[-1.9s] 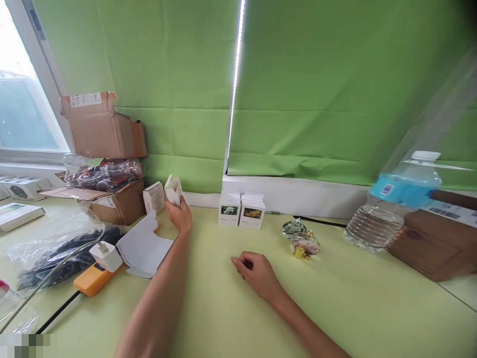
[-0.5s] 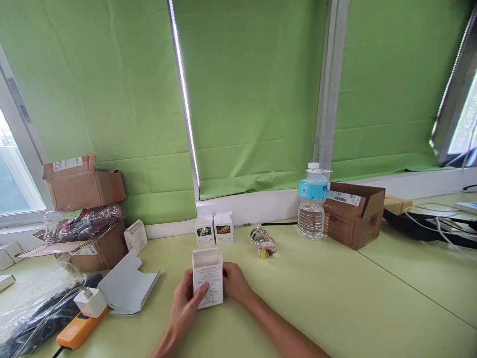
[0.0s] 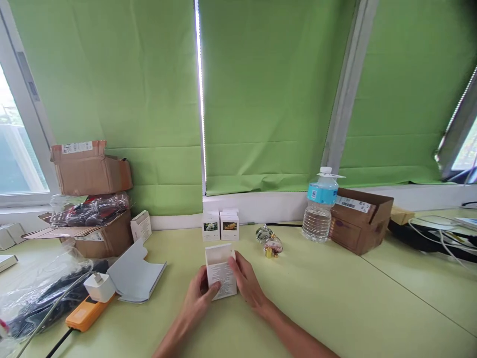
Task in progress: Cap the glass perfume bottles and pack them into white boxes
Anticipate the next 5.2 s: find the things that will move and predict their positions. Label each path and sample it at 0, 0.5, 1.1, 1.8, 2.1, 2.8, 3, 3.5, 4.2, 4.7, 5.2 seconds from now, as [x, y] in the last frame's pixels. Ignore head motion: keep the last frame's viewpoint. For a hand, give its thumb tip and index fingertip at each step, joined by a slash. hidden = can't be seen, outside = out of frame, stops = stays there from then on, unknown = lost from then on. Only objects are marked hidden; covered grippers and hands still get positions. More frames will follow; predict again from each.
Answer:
white folding cardboard insert: [136, 272] [136, 272] [136, 272] [131, 268] [131, 268] [129, 267] [127, 270] [143, 236] [196, 234] [189, 270] [214, 264]
left hand: [221, 283]/[222, 271] [219, 279]/[222, 270] [188, 264]/[183, 251] [167, 273]/[157, 271] [160, 272]/[160, 281] [166, 278]/[159, 278] [165, 278]/[159, 278] [155, 241]/[152, 243] [205, 259]/[204, 265] [231, 283]/[234, 291] [193, 263]/[186, 236]
right hand: [230, 259]/[225, 265] [223, 278]/[221, 270] [224, 289]/[220, 277] [224, 291]/[221, 281] [224, 291]/[220, 279] [222, 288]/[220, 278] [222, 289]/[220, 278] [224, 287]/[224, 271] [231, 288]/[226, 259] [221, 305]/[211, 274] [240, 277]/[228, 263]

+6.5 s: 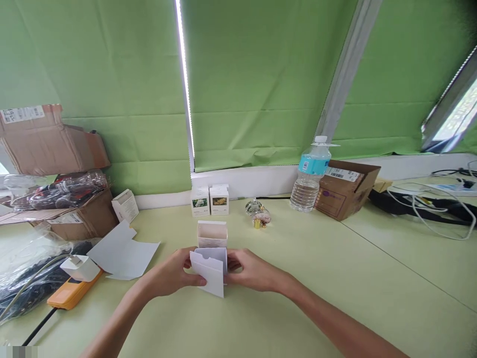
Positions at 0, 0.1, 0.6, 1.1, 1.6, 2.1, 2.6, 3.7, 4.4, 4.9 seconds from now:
white perfume box with printed text: [212, 236] [212, 236] [212, 236] [212, 236] [212, 236] [216, 237] [219, 266] [225, 262] [231, 267] [230, 269]
white folding cardboard insert: [209, 270] [208, 269] [213, 268] [216, 268] [214, 269] [215, 270] [222, 242] [237, 220] [235, 223] [232, 226]
left hand: [205, 283]/[209, 269] [203, 281]/[210, 268] [210, 280]/[211, 274] [205, 263]/[205, 251] [199, 240]/[186, 220] [208, 258]/[209, 244] [212, 262]/[214, 248] [216, 257]/[212, 231] [218, 261]/[216, 250] [220, 262]/[221, 247]
right hand: [223, 282]/[212, 265] [227, 288]/[213, 267] [219, 285]/[216, 266] [220, 284]/[215, 267] [221, 284]/[214, 266] [221, 285]/[217, 269] [226, 251]/[221, 239] [239, 226]/[236, 223] [237, 232]/[234, 220] [237, 231]/[232, 222]

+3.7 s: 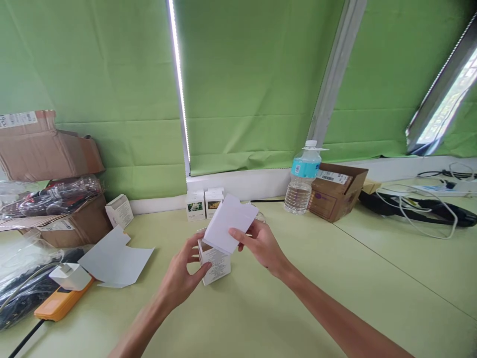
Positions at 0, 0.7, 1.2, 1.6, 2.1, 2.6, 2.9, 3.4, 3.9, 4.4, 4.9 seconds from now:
white perfume box with printed text: [216, 266] [224, 271] [223, 272] [222, 271] [224, 272] [224, 272] [225, 272] [226, 273] [225, 272] stops
white folding cardboard insert: [230, 224] [228, 227] [225, 230] [227, 230] [229, 234] [229, 235] [229, 235] [231, 236] [228, 240] [224, 251] [220, 253]
left hand: [210, 262]/[206, 236] [212, 266]/[209, 254] [213, 266]/[214, 251] [212, 263]/[210, 253] [211, 266]/[208, 256] [211, 269]/[210, 252] [213, 269]/[212, 253] [213, 269]/[218, 256] [215, 266]/[216, 255] [214, 266]/[215, 251] [213, 266]/[215, 251]
right hand: [231, 230]/[230, 226] [230, 236]/[227, 224] [229, 235]/[226, 226] [231, 234]/[229, 228] [233, 239]/[229, 232] [234, 240]/[230, 235] [235, 240]/[232, 236] [237, 241]/[235, 237] [231, 238]/[237, 243] [232, 249]/[234, 255] [234, 259]/[230, 268]

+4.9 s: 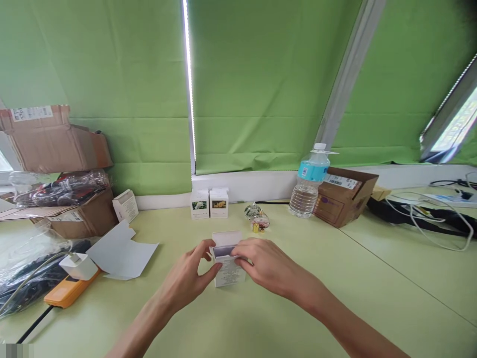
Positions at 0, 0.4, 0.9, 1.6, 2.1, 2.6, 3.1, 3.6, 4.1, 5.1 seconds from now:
white perfume box with printed text: [228, 268] [229, 269] [225, 261] [223, 255] [213, 245] [212, 243] [213, 242] [207, 237] stops
white folding cardboard insert: [224, 252] [224, 253] [223, 249] [221, 247] [212, 234] [212, 233] [212, 233] [206, 229] stops
round pinkish glass perfume bottle: [261, 222] [261, 222] [261, 222] [261, 222] [261, 222] [261, 222] [260, 224] [259, 228] [257, 230] [229, 260]
gold bottle cap: [256, 228] [256, 228] [256, 228] [256, 228] [256, 228] [256, 228] [256, 228] [255, 235] [254, 239] [253, 238]
left hand: [218, 264]/[219, 249] [220, 264]/[226, 264] [220, 259]/[226, 260] [215, 256]/[198, 226] [211, 259]/[209, 249] [210, 259]/[207, 248] [209, 259]/[207, 248] [205, 254]/[202, 244] [205, 254]/[201, 245] [215, 272]/[212, 259]
right hand: [238, 259]/[234, 267] [239, 257]/[233, 266] [236, 256]/[234, 266] [237, 255]/[234, 258] [267, 216]/[258, 213] [264, 227]/[264, 210] [264, 224]/[263, 215] [262, 230]/[260, 221] [259, 234]/[256, 226] [237, 265]/[231, 254]

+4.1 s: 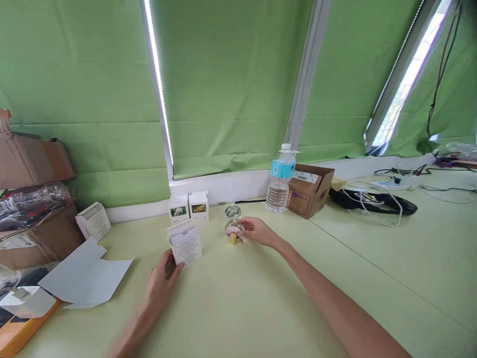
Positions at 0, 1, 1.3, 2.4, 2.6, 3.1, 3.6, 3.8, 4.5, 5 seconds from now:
round pinkish glass perfume bottle: [236, 230] [208, 265] [205, 269] [202, 275] stops
small gold spray nozzle with tube: hidden [238, 240] [238, 240] [237, 240] [237, 240] [237, 241] [230, 244] [226, 245] [206, 252] [204, 254]
left hand: [183, 262]/[180, 252] [194, 279]/[190, 266] [202, 281]/[195, 259] [203, 282]/[203, 274] stops
right hand: [237, 233]/[235, 226] [215, 269]/[210, 258] [212, 276]/[207, 262] [240, 245]/[237, 243] [241, 243]/[240, 247] [243, 243]/[243, 251] [253, 245]/[245, 250] [250, 242]/[245, 248] [209, 253]/[207, 254] [210, 256]/[202, 258]

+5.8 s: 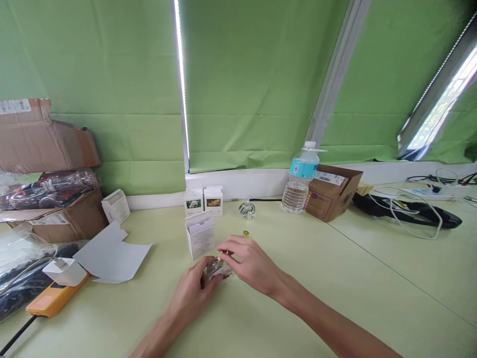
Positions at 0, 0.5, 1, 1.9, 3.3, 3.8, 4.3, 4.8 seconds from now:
right hand: [222, 253]/[215, 255] [222, 259]/[215, 261] [224, 258]/[216, 262] [221, 258]/[221, 260] [217, 262]/[218, 254] [219, 260]/[220, 273] [220, 260]/[220, 273] [220, 260]/[220, 268]

